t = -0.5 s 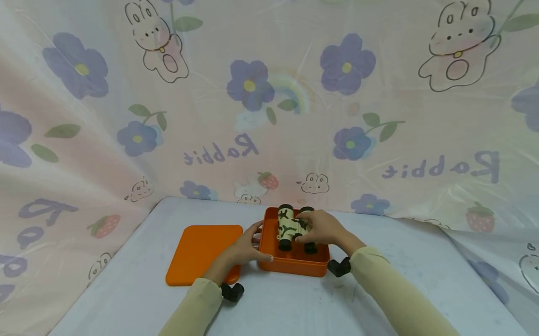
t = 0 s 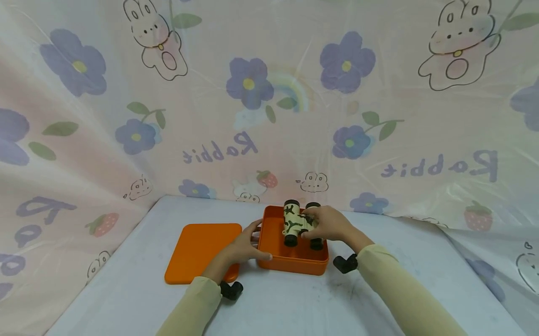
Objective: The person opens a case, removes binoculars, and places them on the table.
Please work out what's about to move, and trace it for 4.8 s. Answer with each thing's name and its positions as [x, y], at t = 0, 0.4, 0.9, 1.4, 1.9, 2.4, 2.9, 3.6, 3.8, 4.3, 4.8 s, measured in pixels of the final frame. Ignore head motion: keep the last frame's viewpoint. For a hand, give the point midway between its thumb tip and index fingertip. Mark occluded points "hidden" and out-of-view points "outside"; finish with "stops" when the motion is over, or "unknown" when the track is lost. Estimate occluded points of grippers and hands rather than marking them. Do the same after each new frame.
camouflage binoculars: [302, 224] [312, 221] [325, 221] [338, 222] [346, 225] [350, 229] [352, 233] [352, 238] stops
right hand: [304, 226] [314, 224] [328, 222] [341, 224] [349, 227] [353, 230] [353, 235] [354, 241] stops

